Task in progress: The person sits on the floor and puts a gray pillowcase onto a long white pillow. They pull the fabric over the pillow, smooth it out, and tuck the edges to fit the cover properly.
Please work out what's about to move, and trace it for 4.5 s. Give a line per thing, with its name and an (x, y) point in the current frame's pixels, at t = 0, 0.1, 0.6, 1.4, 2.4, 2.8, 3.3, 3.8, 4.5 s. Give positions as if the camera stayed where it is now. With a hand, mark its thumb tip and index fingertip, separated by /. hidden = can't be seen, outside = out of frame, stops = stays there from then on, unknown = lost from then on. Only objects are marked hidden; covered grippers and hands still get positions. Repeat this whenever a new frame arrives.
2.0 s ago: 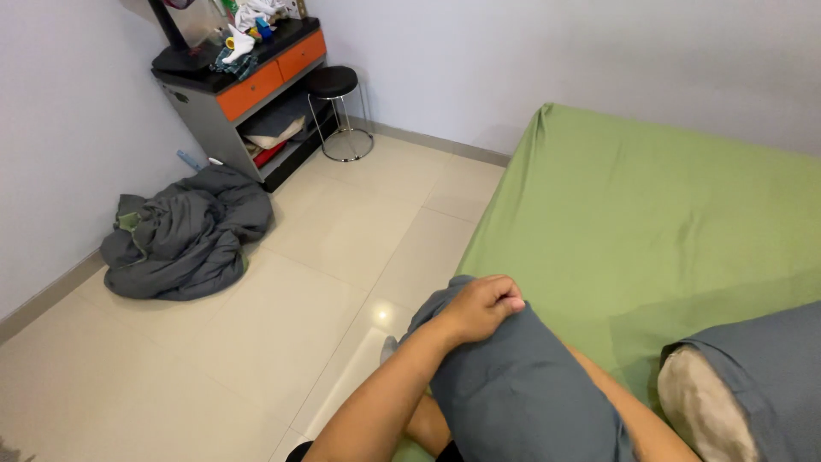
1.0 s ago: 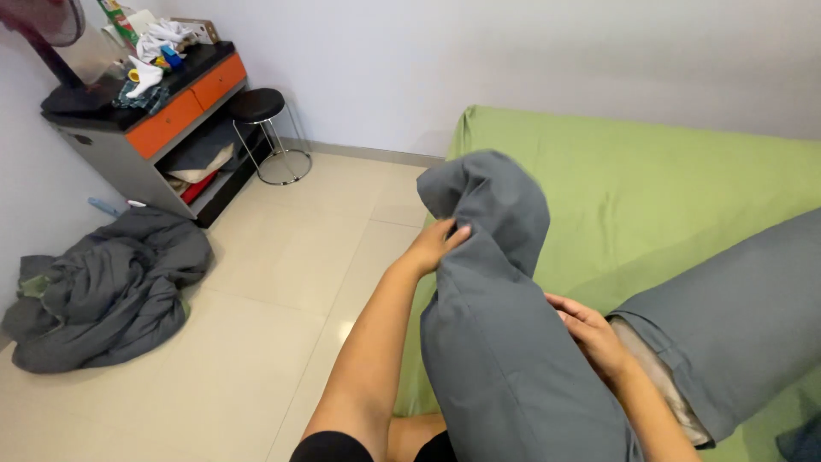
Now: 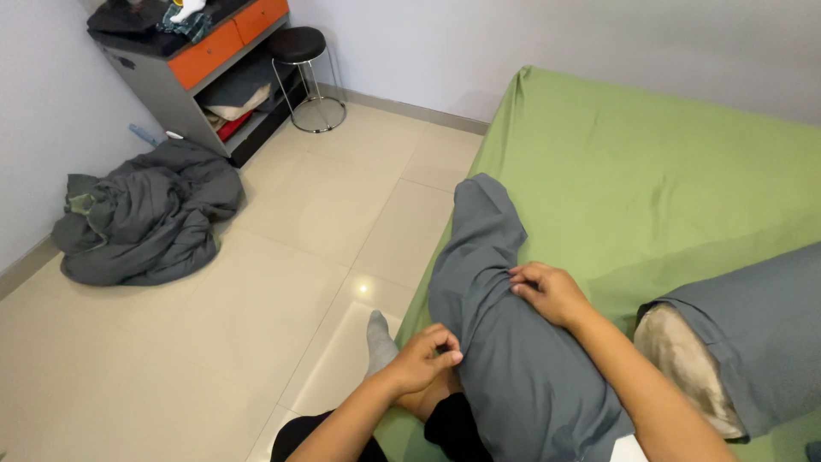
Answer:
gray pillowcase: (520, 334) (518, 333) (537, 319) (525, 339) (510, 342) (525, 361) (523, 357) (517, 359) (521, 378)
long white bolster pillow: (629, 450) (631, 449) (641, 455) outside outside outside outside outside outside
left hand: (462, 363)/(457, 357) (472, 347)/(460, 321) (480, 333)/(487, 304) (452, 323)/(455, 308) (483, 270)/(476, 271) (492, 298)/(492, 296) (412, 363)/(424, 346) (434, 290)/(436, 282) (479, 296)/(470, 287)
right hand: (515, 293)/(512, 280) (522, 287)/(519, 281) (523, 347)/(545, 333) (567, 314)/(537, 279) (528, 318)/(519, 300) (542, 302)/(530, 285) (542, 296)/(536, 278) (539, 296)/(539, 293) (528, 330)/(534, 328)

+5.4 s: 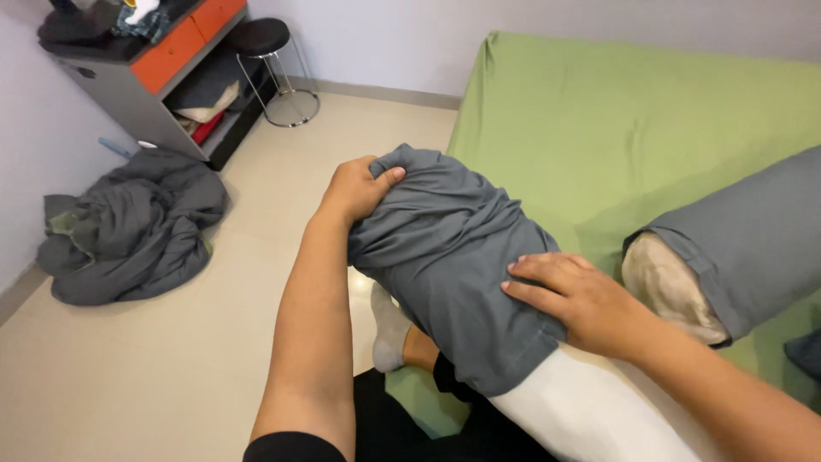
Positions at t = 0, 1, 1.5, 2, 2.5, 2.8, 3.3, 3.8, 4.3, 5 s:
gray pillowcase: (455, 263) (479, 296) (476, 227) (484, 220) (489, 220) (484, 215) (492, 215) (495, 219) (488, 213) (494, 236)
long white bolster pillow: (584, 404) (625, 351) (577, 322) (558, 301) (556, 294) (559, 296) (552, 291) (550, 290) (551, 286) (615, 285)
left hand: (404, 175)/(387, 177) (411, 206)/(388, 206) (406, 237)/(402, 253) (435, 195)/(425, 183) (453, 209)/(448, 210) (442, 208)/(438, 204) (441, 175)/(437, 176) (462, 203)/(462, 205) (468, 209)/(463, 194) (469, 177)/(463, 171)
right hand: (550, 323)/(506, 286) (536, 397)/(543, 387) (561, 258)/(558, 227) (544, 265)/(544, 218) (549, 254)/(562, 216) (553, 250)/(566, 217) (554, 253)/(562, 221) (553, 250)/(555, 232) (547, 245)/(567, 201) (556, 321)/(550, 304)

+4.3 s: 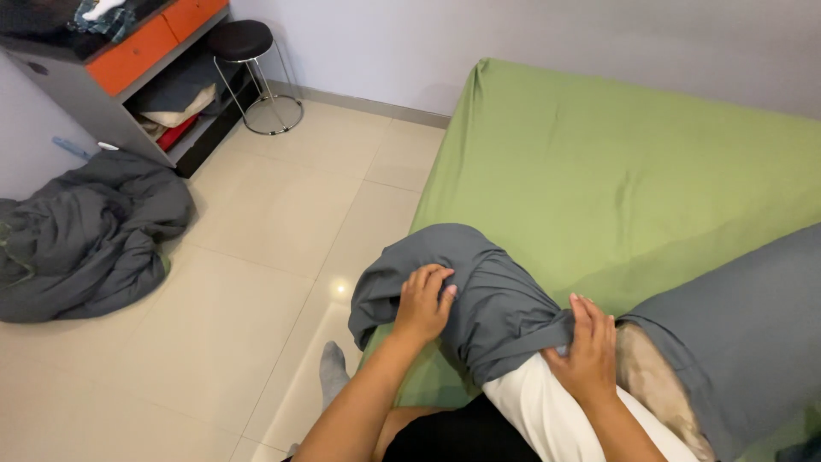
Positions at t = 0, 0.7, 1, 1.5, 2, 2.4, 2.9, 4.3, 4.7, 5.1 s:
gray pillowcase: (477, 298) (483, 320) (497, 330) (513, 323) (527, 231) (491, 263) (506, 320) (498, 378) (485, 431) (476, 450)
long white bolster pillow: (545, 404) (623, 410) (581, 449) (608, 451) (610, 409) (559, 398) outside hidden hidden hidden
left hand: (454, 292)/(449, 272) (460, 243)/(454, 233) (439, 242)/(428, 233) (472, 390)/(463, 352) (505, 347)/(482, 308) (478, 338)/(471, 330) (537, 434)/(530, 417) (465, 421)/(471, 398) (394, 341)/(402, 333) (418, 368)/(413, 368)
right hand: (544, 343)/(572, 296) (548, 443)/(542, 421) (591, 439)/(604, 381) (631, 394)/(643, 398) (666, 325)/(643, 342) (607, 333)/(603, 343) (616, 353)/(610, 336) (531, 316)/(550, 297) (463, 420)/(473, 391) (441, 357)/(438, 336)

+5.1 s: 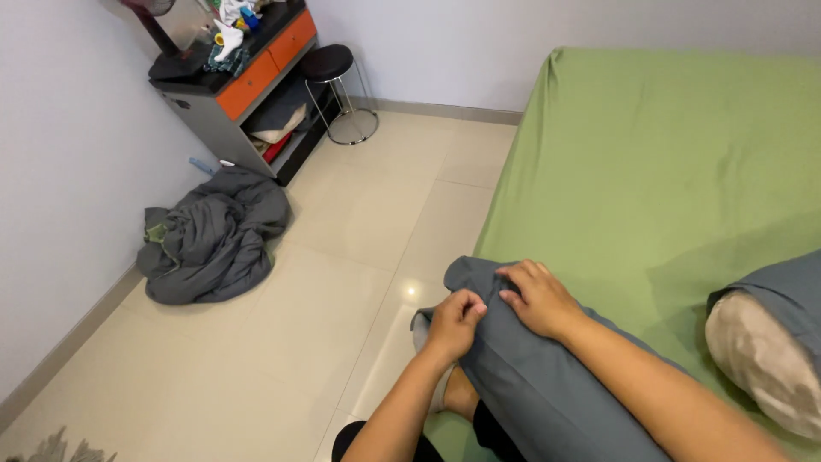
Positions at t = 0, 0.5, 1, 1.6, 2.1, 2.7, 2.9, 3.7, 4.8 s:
gray pillowcase: (539, 372) (539, 363) (544, 357) (540, 350) (531, 356) (550, 382) (550, 387) (585, 371) (584, 289)
left hand: (483, 305)/(478, 305) (470, 317)/(466, 312) (482, 388)/(481, 382) (492, 372)/(488, 364) (476, 297)/(467, 276) (491, 274)/(479, 281) (485, 262)/(470, 272) (507, 243)/(488, 252) (493, 245)/(476, 214)
right hand: (504, 292)/(500, 275) (530, 258)/(541, 269) (537, 261)/(548, 276) (535, 264)/(553, 275) (525, 271)/(530, 257) (542, 353)/(542, 343) (542, 349)/(538, 339) (566, 440)/(567, 428) (578, 363)/(557, 306)

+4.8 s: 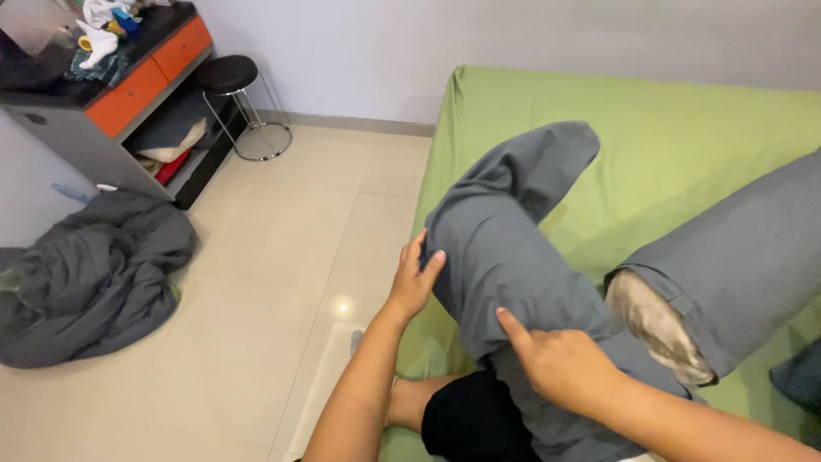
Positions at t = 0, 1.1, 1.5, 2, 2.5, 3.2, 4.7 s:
gray pillowcase: (526, 289) (497, 326) (495, 329) (474, 337) (468, 337) (458, 340) (448, 344)
long white bolster pillow: (648, 458) (652, 384) hidden hidden hidden hidden hidden
left hand: (439, 257)/(420, 229) (412, 262)/(409, 266) (422, 277)/(422, 286) (416, 297)/(415, 304) (385, 294)/(381, 291) (376, 296)/(369, 283) (387, 344)/(372, 330)
right hand: (529, 360)/(505, 309) (446, 310)/(443, 278) (455, 278)/(449, 255) (437, 268)/(436, 265) (434, 307)/(437, 272) (442, 290)/(434, 283) (443, 297)/(433, 287)

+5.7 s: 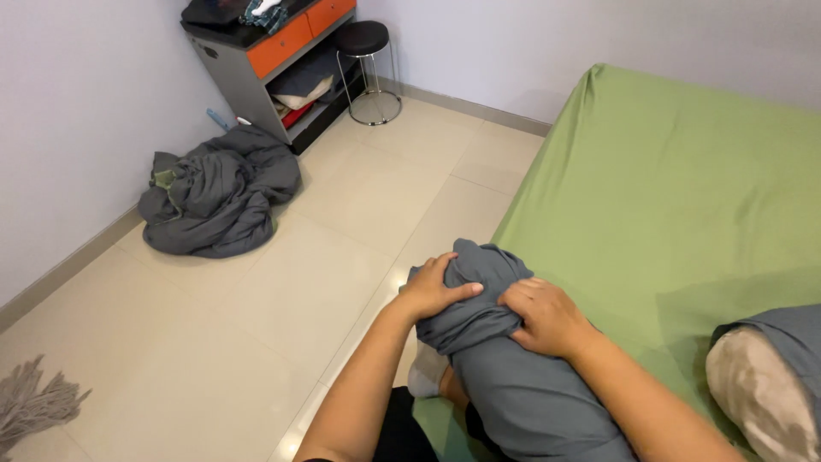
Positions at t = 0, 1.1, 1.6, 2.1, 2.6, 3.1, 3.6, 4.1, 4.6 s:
gray pillowcase: (507, 359) (516, 356) (508, 355) (511, 354) (519, 240) (489, 293) (496, 303) (506, 304) (520, 319)
long white bolster pillow: hidden outside (721, 406) (750, 317) (784, 215) (632, 213) (618, 206) (639, 208) (647, 209)
left hand: (474, 284)/(451, 249) (425, 231)/(408, 239) (446, 226)/(431, 230) (423, 239)/(410, 247) (337, 257)/(332, 234) (411, 394)/(418, 376) (406, 335)/(408, 323) (446, 297)/(442, 293) (455, 316)/(459, 308)
right hand: (515, 326)/(506, 302) (588, 404)/(582, 376) (529, 341)/(536, 339) (611, 439)/(613, 406) (669, 317)/(674, 268) (545, 310)/(551, 288) (469, 311)/(478, 304) (470, 347)/(480, 330) (552, 308)/(560, 305)

